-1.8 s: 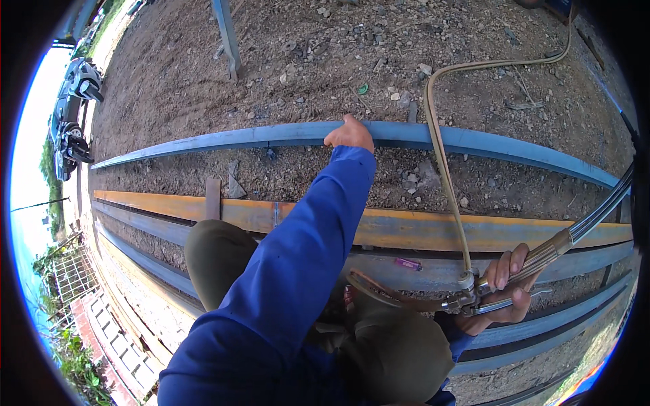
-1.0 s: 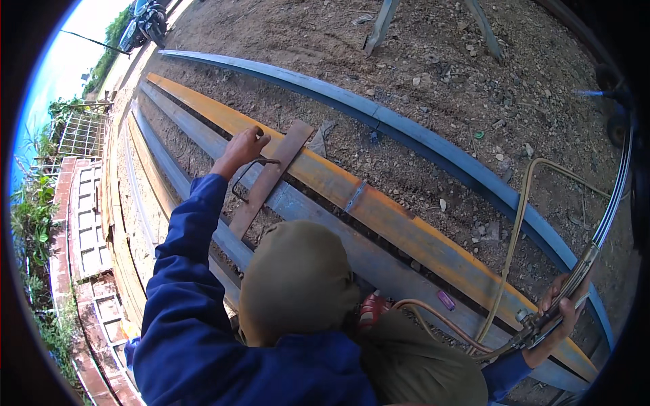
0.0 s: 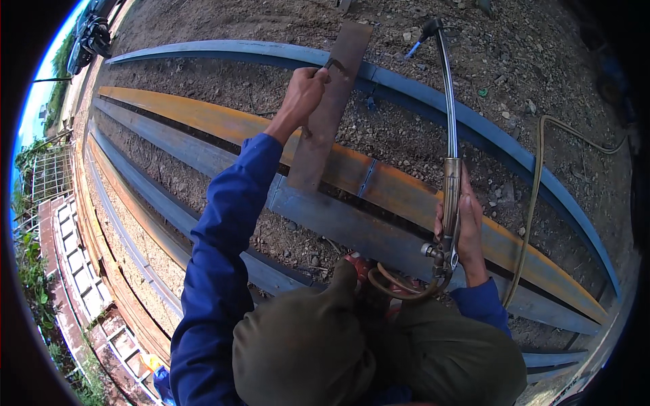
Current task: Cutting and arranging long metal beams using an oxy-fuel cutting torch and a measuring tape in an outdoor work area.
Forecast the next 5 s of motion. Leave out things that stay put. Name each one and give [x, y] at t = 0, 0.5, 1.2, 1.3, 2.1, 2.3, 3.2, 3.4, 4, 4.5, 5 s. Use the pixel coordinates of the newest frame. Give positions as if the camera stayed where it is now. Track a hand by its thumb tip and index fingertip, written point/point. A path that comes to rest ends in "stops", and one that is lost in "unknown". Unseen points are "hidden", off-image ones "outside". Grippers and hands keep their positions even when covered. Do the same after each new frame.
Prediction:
oxy-fuel cutting torch: [452, 183] [436, 184] [422, 180] [421, 178] [418, 175] [419, 174] hidden hidden [421, 173] stops
rusty guide plate with handle: [328, 107] [348, 86] [345, 92] [345, 92] [343, 95] [343, 95] [345, 96] [343, 95] [340, 100] stops
left hand: [322, 70]/[324, 84] [352, 41]/[349, 54] [350, 39]/[347, 51] [350, 39]/[347, 50] [350, 37]/[349, 47] [351, 38]/[351, 48] [352, 36]/[346, 47] [349, 35]/[343, 45] [352, 43]/[340, 45] [400, 142]/[399, 146] [412, 166]/[420, 179]
right hand: [466, 194]/[457, 166] [451, 195]/[445, 172] [434, 189]/[431, 167] [431, 188]/[429, 166] [428, 184]/[426, 164] [432, 183]/[428, 164] unknown

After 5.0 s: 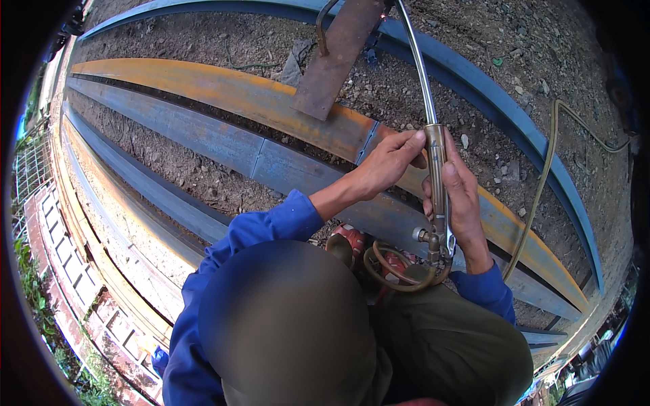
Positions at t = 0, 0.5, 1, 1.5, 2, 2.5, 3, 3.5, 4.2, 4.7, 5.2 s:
oxy-fuel cutting torch: [436, 146] [435, 146] [435, 145] [436, 146] [435, 148] [434, 150] [433, 153] [433, 154] [433, 158] [431, 160] [432, 163]
left hand: [424, 136]/[431, 151] [422, 143]/[434, 170] [422, 141]/[433, 172] [421, 145]/[429, 173] [421, 146]/[427, 174] [421, 147]/[427, 175] [419, 151]/[429, 174] [419, 153]/[429, 175] [421, 154]/[420, 182] [417, 159]/[426, 180] [417, 160]/[424, 179]
right hand: [451, 160]/[442, 132] [451, 160]/[442, 132] [452, 159]/[442, 131] [450, 160]/[444, 132] [449, 163]/[443, 135] [446, 166]/[442, 137] [446, 168]/[442, 138] [444, 170]/[441, 140] [443, 175]/[441, 143] [441, 177]/[440, 145] unknown

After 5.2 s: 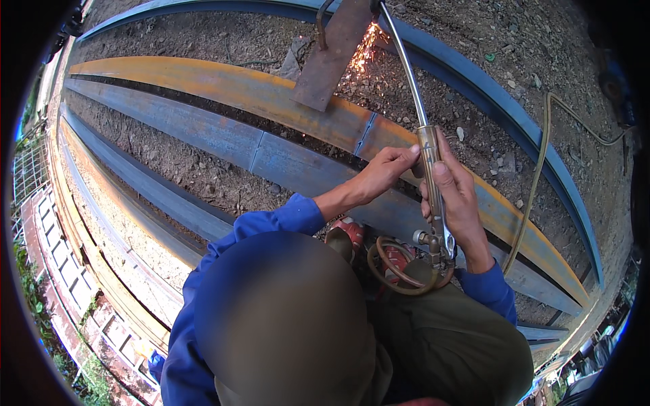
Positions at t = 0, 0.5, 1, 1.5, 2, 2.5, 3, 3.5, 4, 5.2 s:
oxy-fuel cutting torch: [430, 148] [432, 151] [433, 154] [559, 198] [569, 188] [584, 249] [575, 294] [585, 236] [568, 277] [556, 312]
rusty guide plate with handle: [336, 44] [336, 44] [336, 44] outside outside outside [362, 10] [285, 78] [280, 91] [280, 107]
left hand: [414, 150]/[422, 169] [414, 149]/[419, 173] [419, 158]/[422, 179] outside outside outside outside [237, 89]/[240, 91] [255, 57]/[246, 71] [242, 88]/[230, 85]

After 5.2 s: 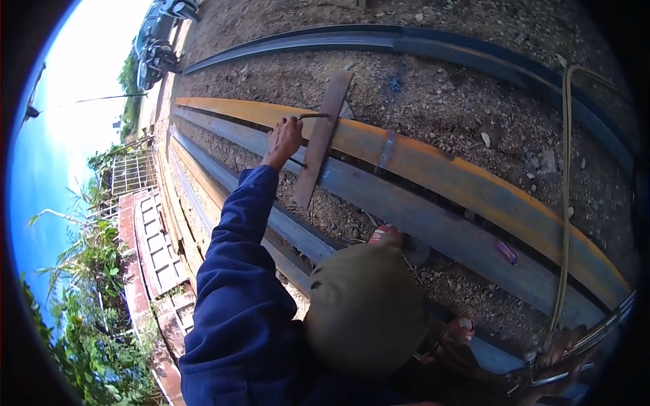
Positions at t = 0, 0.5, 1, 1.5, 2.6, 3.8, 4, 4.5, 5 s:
oxy-fuel cutting torch: [589, 340] [616, 260] [621, 278] hidden [600, 338] hidden hidden hidden hidden
rusty guide plate with handle: [323, 137] [263, 245] stops
orange rusty steel beam: [427, 165] [427, 165] [427, 165] [421, 156] [422, 159] [424, 160] [424, 158] [428, 157] [393, 142]
left hand: [295, 126]/[288, 124] [408, 248]/[408, 235] [401, 324]/[404, 314] [474, 173]/[477, 177] [476, 221]/[464, 210] [478, 191]/[477, 199] [471, 180]/[476, 185] [463, 169]/[469, 170] [452, 153]/[451, 158]
right hand: [579, 354]/[588, 313] [607, 290]/[612, 243] [617, 295]/[627, 253] unknown

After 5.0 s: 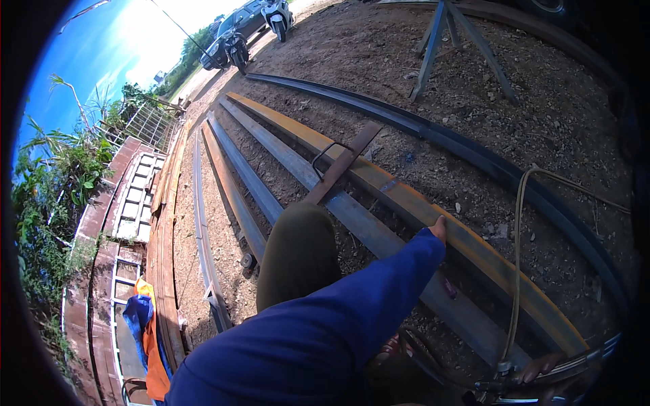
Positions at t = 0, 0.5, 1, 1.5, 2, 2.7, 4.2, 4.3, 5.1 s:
oxy-fuel cutting torch: [574, 365] [589, 344] [570, 303] [548, 255] [489, 250] [464, 288] [404, 249] stops
rusty guide plate with handle: [343, 164] [343, 164] [343, 164] [373, 145] [367, 141] [331, 198] [370, 186] [371, 188] [364, 188]
orange rusty steel beam: [416, 206] [447, 211] [446, 214] [425, 199] stops
left hand: [453, 224]/[450, 233] [471, 230]/[464, 233] [474, 234]/[463, 234] [369, 156]/[366, 154] [390, 136]/[387, 141] [383, 175]/[378, 181] [404, 167]/[401, 178] [405, 168]/[401, 179] [400, 166]/[403, 174]
right hand: [547, 401]/[590, 361] [572, 367]/[589, 345] [558, 327]/[568, 290] [544, 270]/[553, 248] [471, 270]/[488, 257] [442, 304]/[478, 290] [400, 251]/[419, 250] [398, 251]/[416, 250] [395, 250]/[412, 248]

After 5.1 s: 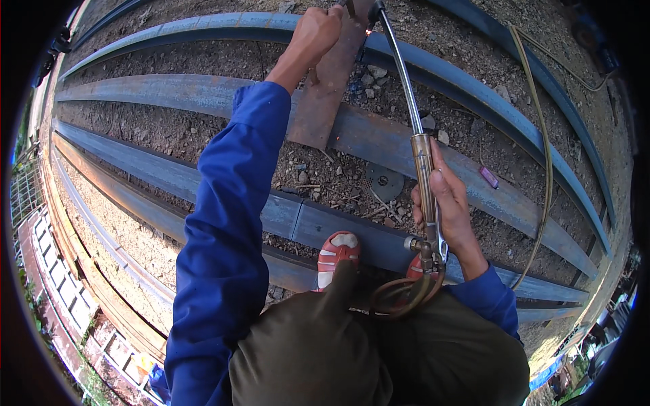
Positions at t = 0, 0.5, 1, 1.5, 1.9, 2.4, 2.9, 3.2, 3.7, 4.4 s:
left hand: [333, 7]/[332, 21] [329, 4]/[316, 21] [329, 6]/[314, 24] [340, 29]/[319, 25] [401, 125]/[401, 135] [404, 125]/[413, 144] stops

